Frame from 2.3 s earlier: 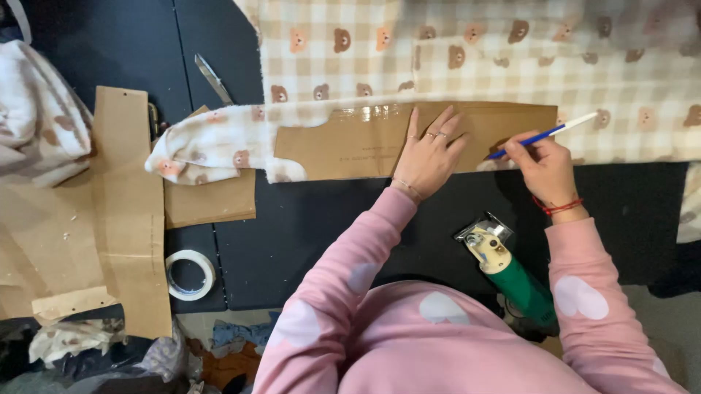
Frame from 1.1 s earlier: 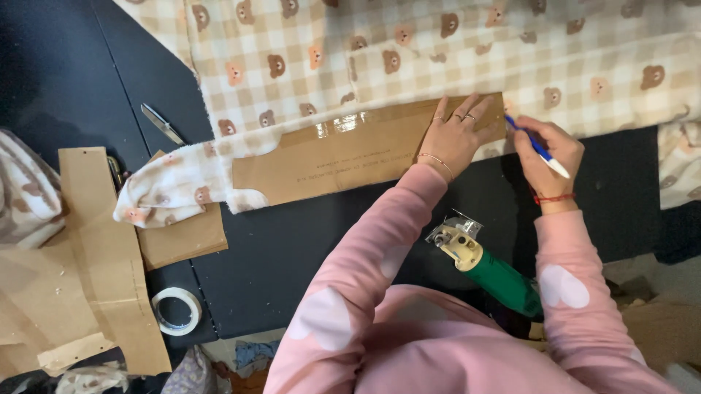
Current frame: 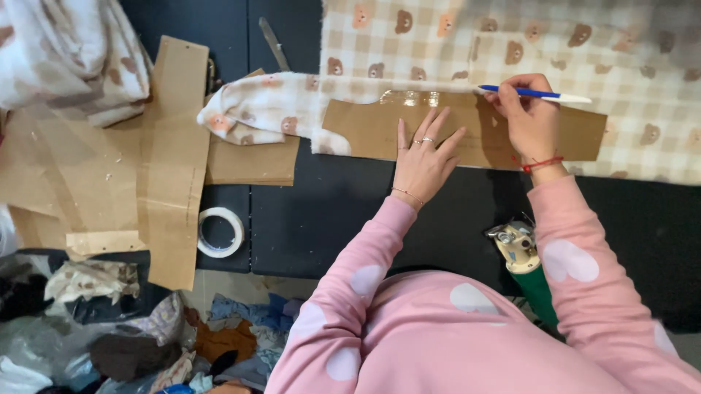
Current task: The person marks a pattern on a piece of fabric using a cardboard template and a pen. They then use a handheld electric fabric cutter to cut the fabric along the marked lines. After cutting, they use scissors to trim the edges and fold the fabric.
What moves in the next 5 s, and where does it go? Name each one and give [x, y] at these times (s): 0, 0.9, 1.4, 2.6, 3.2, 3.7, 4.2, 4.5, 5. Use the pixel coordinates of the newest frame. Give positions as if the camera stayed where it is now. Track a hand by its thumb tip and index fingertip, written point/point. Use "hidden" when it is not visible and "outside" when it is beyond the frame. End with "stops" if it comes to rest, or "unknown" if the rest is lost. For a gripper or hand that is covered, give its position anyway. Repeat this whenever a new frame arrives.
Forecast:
blue pen with white cap: [533, 94] [322, 104] [373, 74] hidden hidden [492, 92] [318, 112] [307, 98] [659, 133]
long cardboard template: [466, 131] [446, 119] [439, 119] [439, 119] hidden hidden hidden hidden hidden
long cardboard template: [175, 164] [175, 164] [175, 164] [457, 163] [454, 142] [429, 142] [422, 131] [419, 134] [483, 149]
left hand: [456, 161]/[463, 130] [391, 166]/[379, 142] [260, 178]/[251, 163] [453, 196]/[473, 172] [411, 183]/[424, 161] [406, 173]/[393, 129] [406, 174]/[393, 146] [401, 173]/[387, 140] [367, 175]/[365, 152]
right hand: [505, 89]/[508, 89] [325, 119]/[322, 115] [350, 100]/[353, 99] unknown

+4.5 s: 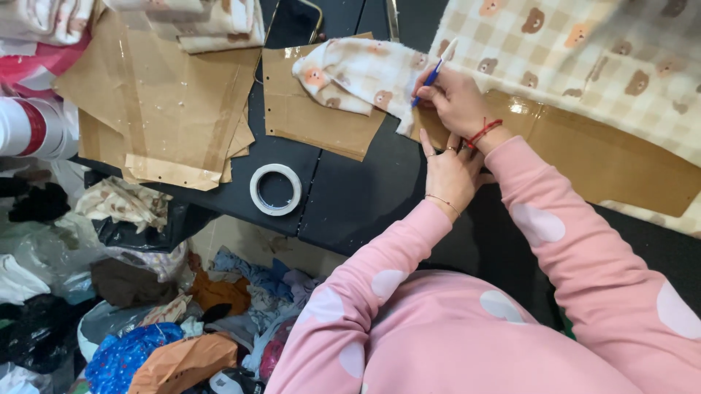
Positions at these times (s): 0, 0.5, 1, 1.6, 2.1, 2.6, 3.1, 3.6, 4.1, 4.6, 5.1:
blue pen with white cap: [433, 74] outside [694, 318] outside [561, 355] [482, 240] [485, 230] [490, 213] stops
long cardboard template: [559, 142] [617, 178] [679, 273] outside outside hidden hidden hidden hidden hidden hidden
green electric fabric cutter: [580, 310] [580, 310] [580, 310] [580, 310] [580, 310] [590, 346] [671, 375] [681, 342] [695, 342] outside outside
left hand: [495, 178]/[490, 140] [473, 170]/[483, 146] [651, 327]/[672, 334] [650, 388]/[670, 391] outside [537, 282]/[561, 270] [527, 260]/[560, 257] [678, 265]/outside [673, 266]/outside [674, 268]/outside [667, 264]/outside
right hand: [423, 89]/[419, 89] outside outside outside outside/[571, 392] [582, 375]/[636, 364] [683, 386]/[661, 367] [677, 341]/[689, 333] [687, 336]/[695, 333] [700, 324]/outside outside

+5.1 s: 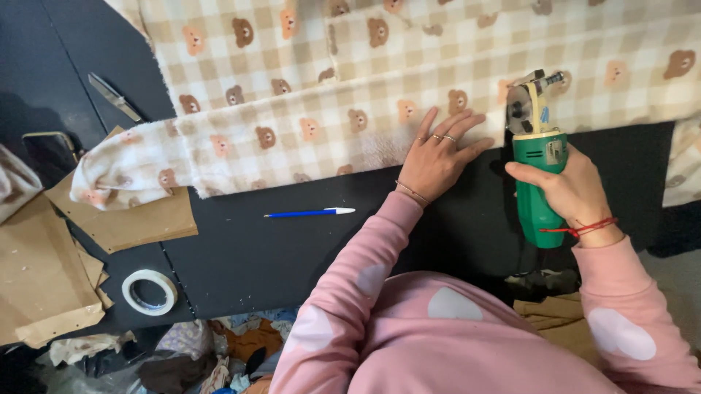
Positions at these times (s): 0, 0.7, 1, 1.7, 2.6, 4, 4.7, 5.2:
green electric fabric cutter: [539, 156] [539, 119] [559, 105] [566, 30] [477, 30] [412, 42] [432, 32] [519, 8]
left hand: [462, 153]/[488, 140] [462, 154]/[488, 142] [465, 153]/[490, 142] [465, 144]/[483, 130] [452, 142]/[473, 127] [356, 114]/[357, 90] [359, 113]/[360, 91] [365, 112]/[364, 87]
right hand: [512, 167]/[528, 152] [511, 130]/[520, 118] [536, 127]/[543, 112] [600, 67]/[572, 18] [514, 60]/[481, 22] [456, 68]/[420, 29] [475, 61]/[437, 20] [563, 34]/outside

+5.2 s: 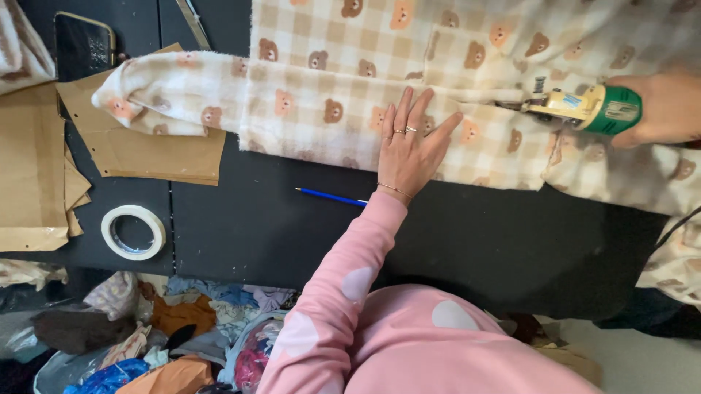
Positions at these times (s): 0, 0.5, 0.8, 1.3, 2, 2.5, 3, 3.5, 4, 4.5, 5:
green electric fabric cutter: [600, 109] [686, 167] [647, 214] [650, 183] [598, 126] [546, 102] [523, 100] [516, 100] [483, 93] [445, 83] [403, 73]
left hand: [443, 136]/[457, 115] [526, 141]/[539, 126] [529, 162]/[543, 147] [521, 210]/[524, 184] [517, 208]/[515, 203] [515, 207]/[510, 201] [513, 205]/[509, 200] [514, 205]/[509, 199] [512, 204]/[508, 197] [509, 202]/[509, 193] [503, 199]/[509, 185]
right hand: [620, 148]/[608, 104] [684, 213]/[673, 180] [639, 245]/[624, 207] [648, 220]/[652, 177] [615, 164]/[610, 119] [564, 137]/[549, 93] [541, 135]/[531, 93] [532, 134]/[527, 94] [500, 127]/[492, 84] [463, 116]/[453, 71] [423, 106]/[413, 64]

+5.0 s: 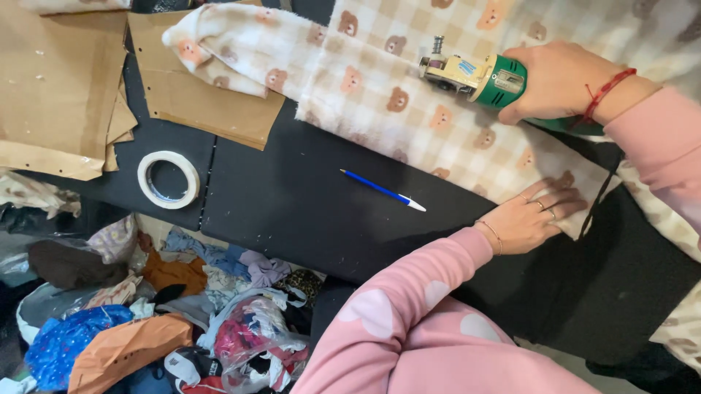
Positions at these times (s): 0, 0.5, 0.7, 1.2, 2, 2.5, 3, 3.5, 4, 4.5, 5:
green electric fabric cutter: [493, 81] [479, 57] [485, 52] [500, 51] [478, 64] [471, 77] [466, 82] [445, 81] [441, 79] [409, 72] [392, 69]
long bear-print fabric strip: [425, 120] [443, 113] [443, 113] [447, 123] [446, 124] [444, 128] [445, 129] [445, 135] [440, 133] [433, 138] [473, 124]
left hand: [551, 234]/[560, 221] [481, 202]/[490, 196] [387, 142]/[393, 132] [325, 26]/outside [371, 107]/[349, 76] [372, 106]/[348, 82] [370, 107]/[348, 80] [368, 105]/[347, 80] [366, 104]/[343, 77] [364, 106]/[341, 80] [360, 108]/[337, 81]
right hand: [505, 121]/[505, 75] [490, 96]/[487, 52] [502, 93]/[496, 46] [526, 84]/[495, 31] [504, 97]/[475, 44] [488, 115]/[477, 65] [476, 122]/[474, 65] [450, 117]/[453, 69] [444, 118]/[453, 75] [408, 112]/[412, 63] [374, 97]/[393, 70]

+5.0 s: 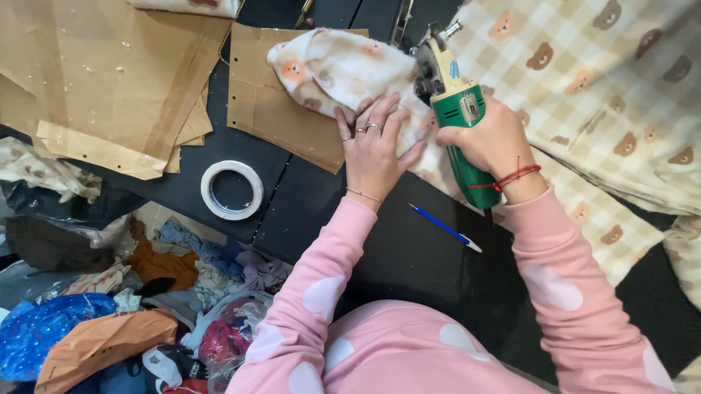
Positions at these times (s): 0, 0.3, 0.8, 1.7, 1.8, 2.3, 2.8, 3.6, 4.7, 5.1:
green electric fabric cutter: [460, 115] [470, 109] [483, 151] [481, 217] [480, 224] [472, 259] [536, 316] outside [635, 371] [658, 372]
long bear-print fabric strip: [526, 175] [539, 176] [541, 183] [507, 177] [512, 184] [498, 172] [520, 177] [520, 177] [520, 239] [522, 220]
left hand: [418, 144]/[404, 118] [418, 143]/[403, 117] [415, 139]/[398, 104] [411, 140]/[395, 117] [411, 140]/[396, 117] [414, 139]/[399, 110] [518, 257]/[568, 207] [607, 165]/[645, 120] [502, 207]/[520, 195] [497, 177]/[481, 118]
right hand: [439, 138]/[457, 115] [451, 131]/[463, 110] [472, 177]/[474, 148] [471, 239]/[473, 211] [473, 247]/[473, 217] [471, 289]/[447, 243] [526, 357]/[515, 293] outside/[623, 387] [615, 370]/[609, 361] [627, 377]/[629, 367]

